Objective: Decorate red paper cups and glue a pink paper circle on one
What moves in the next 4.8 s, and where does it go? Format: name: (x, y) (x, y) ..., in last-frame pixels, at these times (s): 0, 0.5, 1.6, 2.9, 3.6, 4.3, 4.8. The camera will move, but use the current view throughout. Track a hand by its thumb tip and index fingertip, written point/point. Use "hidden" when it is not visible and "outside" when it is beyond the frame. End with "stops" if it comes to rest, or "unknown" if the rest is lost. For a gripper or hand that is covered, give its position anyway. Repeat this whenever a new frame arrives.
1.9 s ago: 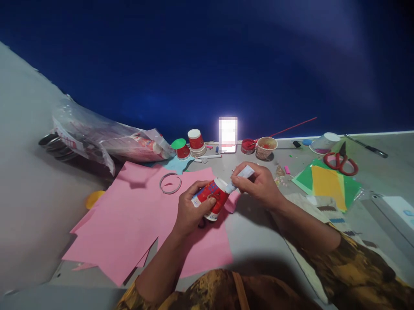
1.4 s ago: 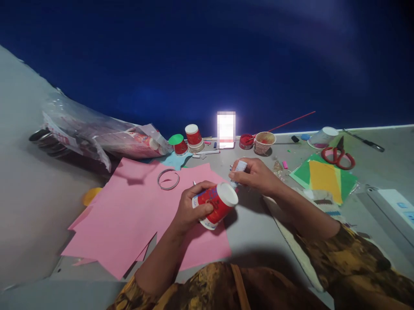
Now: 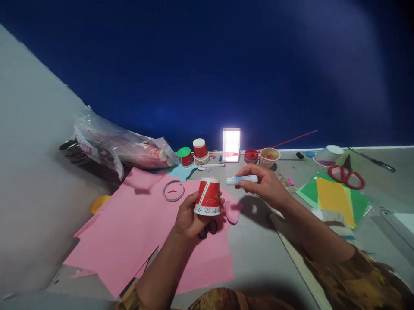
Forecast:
red paper cup: (208, 197) (217, 209) (231, 226) (223, 218) (198, 190) (209, 194) (212, 199)
white and blue glue tube: (243, 179) (244, 188) (244, 191) (248, 179) (241, 196) hidden hidden
pink paper circle: (232, 212) (232, 212) (232, 212) (232, 212) (232, 212) (236, 190) (216, 188)
left hand: (200, 192)/(215, 190) (215, 205)/(224, 198) (235, 240)/(238, 218) (226, 230)/(224, 202) (202, 192)/(196, 182) (218, 198)/(206, 184) unknown
right hand: (236, 183)/(238, 180) (234, 192)/(235, 189) (235, 199)/(236, 199) (238, 182)/(240, 183) (241, 197)/(242, 195) (242, 195)/(248, 198) (224, 186)/(235, 193)

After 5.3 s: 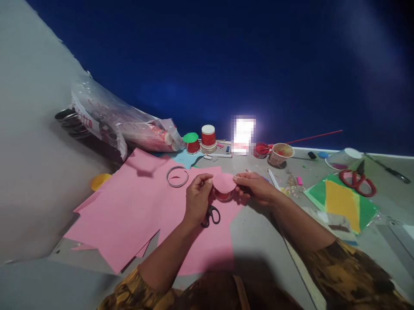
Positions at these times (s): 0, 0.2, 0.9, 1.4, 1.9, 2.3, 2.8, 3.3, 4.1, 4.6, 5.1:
left hand: (213, 179)/(212, 178) (217, 181)/(213, 179) (212, 178)/(210, 176) (217, 181)/(217, 175) (214, 183)/(214, 173) (219, 194)/(220, 177) (218, 191)/(222, 181) (218, 190)/(222, 182) (217, 186)/(218, 179) (219, 188)/(221, 175) (218, 188)/(221, 176)
right hand: (230, 179)/(236, 188) (229, 182)/(235, 188) (225, 180)/(235, 187) (227, 181)/(232, 184) (226, 192)/(225, 176) (227, 189)/(223, 176) (226, 191)/(222, 176) (226, 191)/(223, 176) (225, 191)/(222, 177) (225, 191)/(222, 178) (228, 186)/(227, 175)

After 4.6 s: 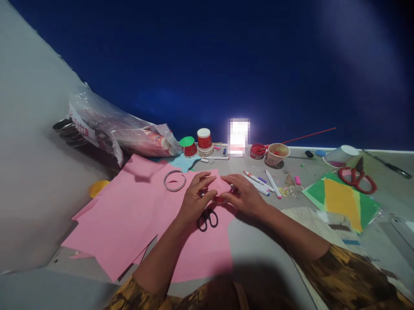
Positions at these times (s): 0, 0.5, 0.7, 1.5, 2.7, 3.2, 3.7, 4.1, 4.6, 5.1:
right hand: (222, 194)/(218, 181) (225, 188)/(223, 178) (224, 188)/(220, 178) (225, 189)/(219, 178) (224, 188)/(219, 180) (224, 189)/(219, 180) (223, 189)/(219, 179) (223, 190)/(219, 177) (225, 183)/(227, 186) (224, 180)/(233, 186)

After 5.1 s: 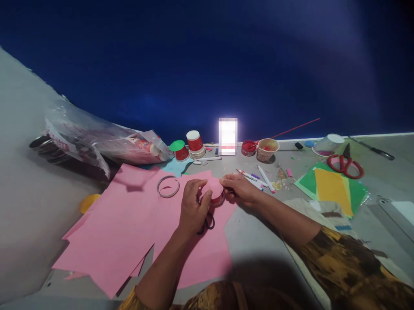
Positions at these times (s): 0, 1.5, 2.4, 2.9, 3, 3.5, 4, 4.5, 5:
red paper cup: (216, 200) (216, 200) (216, 200) (216, 200) (216, 200) (216, 200) (216, 200) (214, 198) (203, 193)
pink paper circle: (213, 189) (214, 188) (213, 188) (214, 189) (213, 189) (213, 188) (214, 189) (212, 188) (200, 183)
left hand: (208, 191)/(208, 183) (209, 191)/(208, 183) (209, 191)/(208, 183) (210, 192)/(210, 181) (209, 192)/(210, 181) (202, 191)/(205, 176) (206, 191)/(210, 180) (215, 198)/(201, 174) (208, 190)/(184, 168)
right hand: (216, 181)/(226, 186) (215, 173)/(223, 184) (211, 173)/(219, 182) (220, 184)/(229, 195) (218, 186)/(225, 196) (228, 181)/(221, 172) (221, 190)/(214, 179) (230, 182)/(224, 171) (232, 182)/(225, 175)

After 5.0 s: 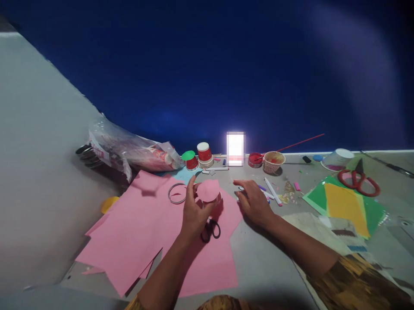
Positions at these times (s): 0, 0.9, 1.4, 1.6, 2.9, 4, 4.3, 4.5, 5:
red paper cup: (210, 200) (175, 155) (182, 150) (183, 151) (186, 153) stops
pink paper circle: (208, 190) (163, 147) (179, 141) (180, 142) (186, 144) (185, 145) (181, 145) (180, 145) (184, 145)
left hand: (215, 198)/(194, 176) (174, 154)/(153, 142) (186, 148)/(167, 132) (187, 149)/(169, 133) (204, 197)/(204, 190) (191, 156)/(174, 149) (189, 155)/(172, 149) (190, 154)/(172, 150) (185, 157)/(175, 152)
right hand: (238, 192)/(231, 184) (236, 195)/(228, 193) (234, 196)/(228, 195) (233, 196)/(228, 197) (236, 193)/(230, 193) (235, 194)/(231, 197) (235, 196)/(231, 197) (236, 195)/(231, 197) (237, 191)/(233, 192)

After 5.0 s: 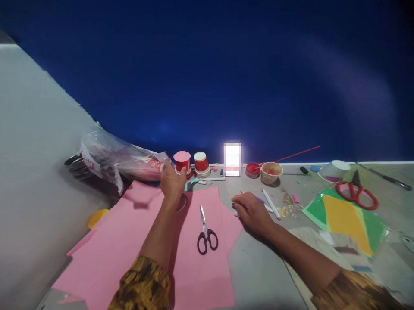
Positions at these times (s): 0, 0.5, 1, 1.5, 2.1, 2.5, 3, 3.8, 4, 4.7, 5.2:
red paper cup: (201, 162) (201, 162) (200, 163) (200, 163) (200, 163) (201, 145) (249, 194) (229, 230) (215, 208) (217, 207) (219, 206)
left hand: (183, 167)/(172, 163) (201, 181)/(204, 181) (201, 183)/(204, 177) (204, 184)/(203, 175) (206, 184)/(202, 176) (207, 184)/(203, 176) (230, 195)/(233, 192) (236, 233)/(238, 214) (215, 204)/(219, 198) (211, 201)/(220, 195) (211, 200)/(222, 197)
right hand: (236, 204)/(231, 205) (234, 184)/(230, 183) (197, 161)/(202, 153) (195, 162)/(201, 155) (195, 162)/(201, 156) (198, 140)/(208, 138) (256, 175)/(251, 183) (234, 214)/(236, 210) (269, 178)/(268, 189) (266, 195)/(269, 198) (259, 214)/(261, 214)

